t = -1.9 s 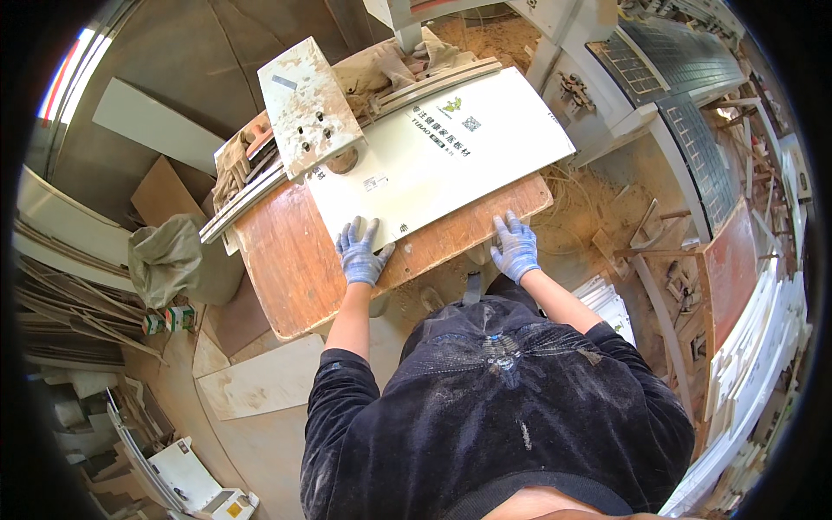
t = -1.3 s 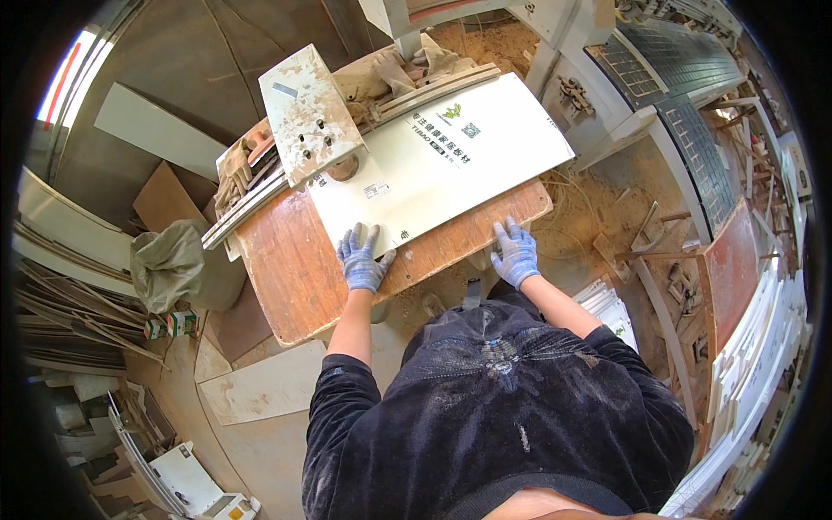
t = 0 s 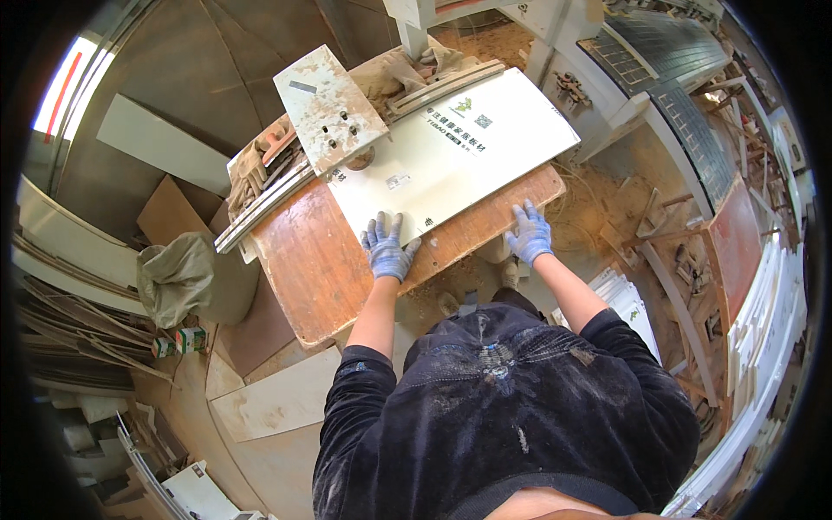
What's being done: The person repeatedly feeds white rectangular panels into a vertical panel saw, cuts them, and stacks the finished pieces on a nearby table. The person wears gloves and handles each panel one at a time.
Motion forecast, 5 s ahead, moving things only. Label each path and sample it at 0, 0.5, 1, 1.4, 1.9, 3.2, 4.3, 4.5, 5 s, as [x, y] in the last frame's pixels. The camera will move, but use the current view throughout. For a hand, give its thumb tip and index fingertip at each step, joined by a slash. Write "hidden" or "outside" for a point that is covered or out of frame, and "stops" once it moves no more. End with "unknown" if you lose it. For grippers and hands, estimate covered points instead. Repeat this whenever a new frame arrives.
white printed rectangular panel: [451, 156] [452, 154] [446, 156] [393, 194] [329, 230] stops
left hand: [418, 242]/[399, 216] [417, 241]/[397, 216] [406, 252]/[383, 235] [323, 297]/[296, 305] [278, 317]/[258, 327] [399, 257]/[378, 232] unknown
right hand: [510, 233]/[517, 205] [548, 160]/[565, 140] [555, 140]/[569, 129] [502, 186]/[518, 158] [434, 230]/[447, 196] [464, 257]/[457, 218] [463, 259]/[456, 220] unknown

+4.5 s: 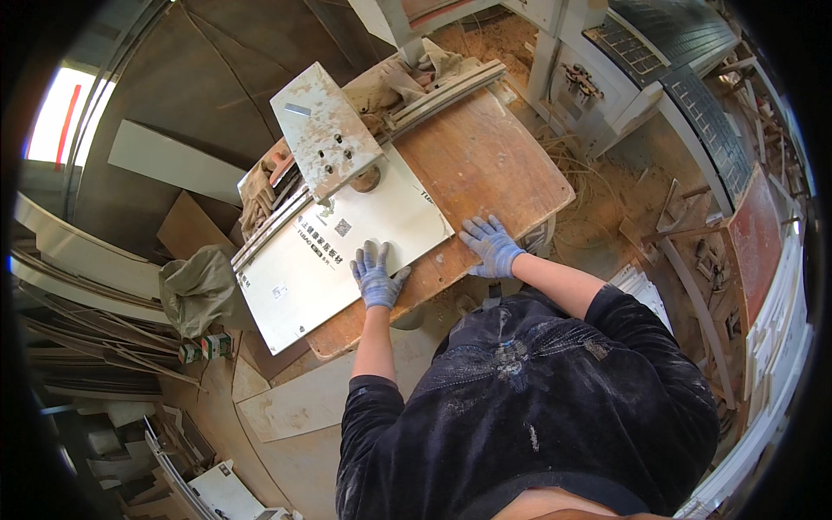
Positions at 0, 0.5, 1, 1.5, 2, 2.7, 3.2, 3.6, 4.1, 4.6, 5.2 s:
white printed rectangular panel: [343, 248] [337, 256] [333, 265] [329, 267] [342, 257] [373, 317] [561, 400] [639, 419] [682, 404] [711, 407] [711, 407]
wide white printed panel: hidden hidden hidden hidden hidden hidden hidden hidden [781, 331] [781, 331] [779, 349]
left hand: [408, 270]/[385, 245] [408, 269]/[387, 242] [409, 267]/[387, 239] [360, 271]/[333, 261] [289, 331]/[291, 327] [330, 362]/[331, 350] [407, 356]/[415, 352] [592, 365]/[594, 354] [659, 357]/[656, 347] [617, 315]/[617, 312] [648, 353]/[644, 343]

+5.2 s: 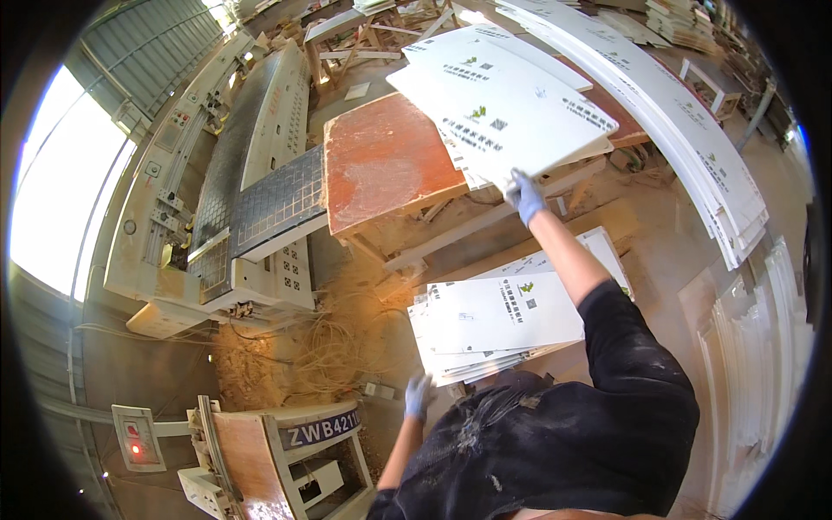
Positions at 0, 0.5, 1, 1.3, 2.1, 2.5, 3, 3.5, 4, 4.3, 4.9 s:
wide white printed panel: [497, 110] [524, 236] [458, 323] [440, 374] [304, 421] [330, 413] [322, 403] [316, 406] [322, 401] [328, 396] [325, 408]
left hand: [426, 377]/[422, 372] [476, 267]/[483, 259] [479, 391]/[472, 379] [483, 426]/[474, 417] [367, 495]/[335, 518] outside/[382, 511] [425, 460]/[392, 491] [418, 467]/[378, 494] [421, 464]/[383, 487] unknown
right hand: [510, 169]/[510, 169] [612, 327]/[605, 316] [592, 263]/[580, 272] [518, 262]/[515, 277] [302, 224]/[307, 240] [307, 235]/[300, 249] [355, 299]/[358, 307] [350, 300]/[354, 312] [353, 292]/[358, 305] [370, 351]/[355, 316] [379, 365]/[356, 327]

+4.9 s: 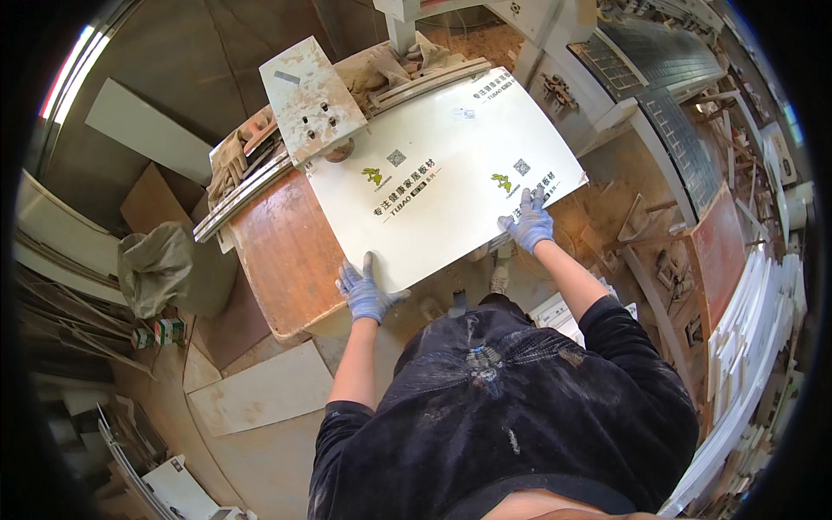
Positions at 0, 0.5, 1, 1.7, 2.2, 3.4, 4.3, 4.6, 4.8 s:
wide white printed panel: [442, 179] [445, 178] [448, 176] [452, 176] [451, 178] [451, 179] [332, 242] [321, 247] [320, 249]
right hand: [502, 220]/[530, 189] [505, 224]/[529, 190] [506, 224]/[529, 192] [508, 226]/[531, 194] [509, 227]/[531, 195] [562, 177]/[580, 163] [443, 255]/[460, 215] unknown

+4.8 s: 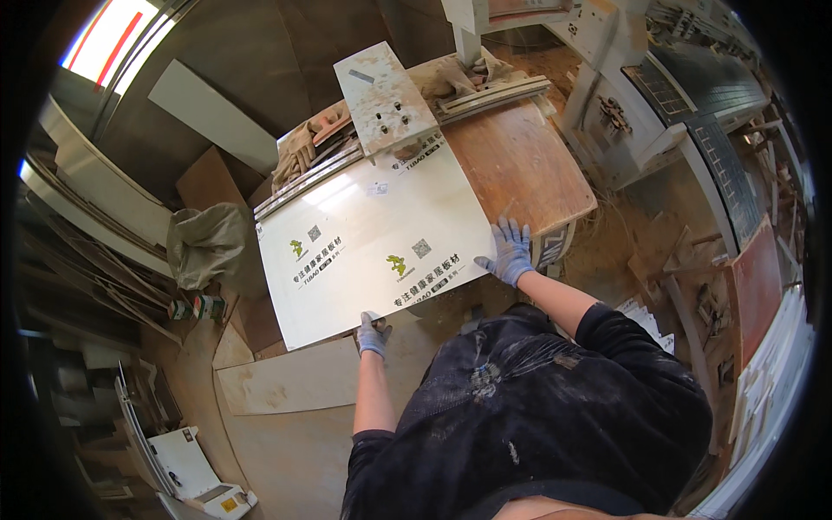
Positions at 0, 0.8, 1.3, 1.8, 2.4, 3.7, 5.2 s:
wide white printed panel: [373, 238] [375, 240] [374, 240] [374, 240] [375, 238] [382, 233] [443, 228]
left hand: [360, 311]/[371, 316] [377, 292]/[387, 297] [374, 296]/[384, 299] [373, 295]/[383, 299] [375, 292]/[385, 297] [383, 282]/[393, 289] [301, 223]/[317, 223]

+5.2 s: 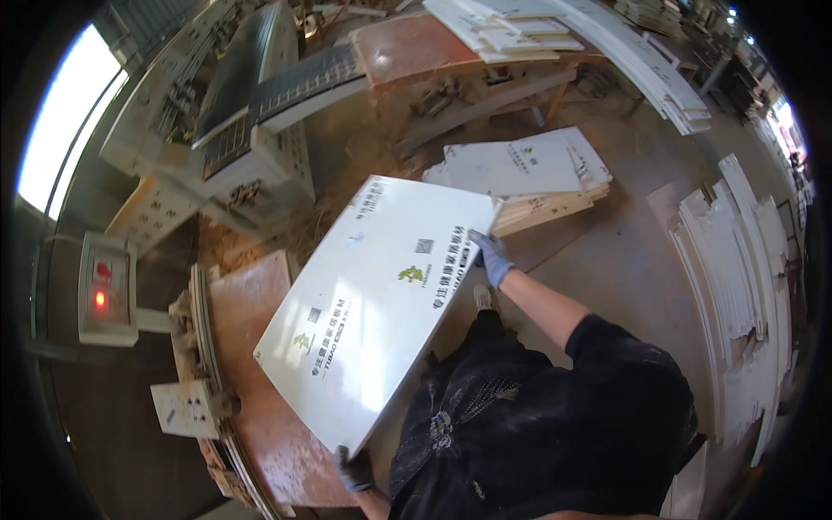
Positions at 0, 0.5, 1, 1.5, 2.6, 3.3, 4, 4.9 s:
wide white printed panel: [374, 302] [487, 254] [512, 197] [512, 197] [512, 197] hidden hidden hidden
wide white printed panel: hidden hidden hidden [503, 9] [523, 30] [490, 139] [376, 287] [276, 290]
left hand: [341, 449]/[343, 434] [389, 273]/[401, 272] [425, 257]/[417, 254] [423, 272]/[418, 268] [462, 151]/[462, 156] [491, 182]/[487, 185] [433, 338]/[431, 335] [375, 367]/[336, 389]
right hand: [467, 236]/[466, 235] [582, 226]/[581, 232] [575, 240]/[571, 248] [559, 111]/[553, 116] [565, 100]/[561, 98] [596, 153]/[588, 167] [410, 170]/[414, 183] [341, 225]/[315, 220]

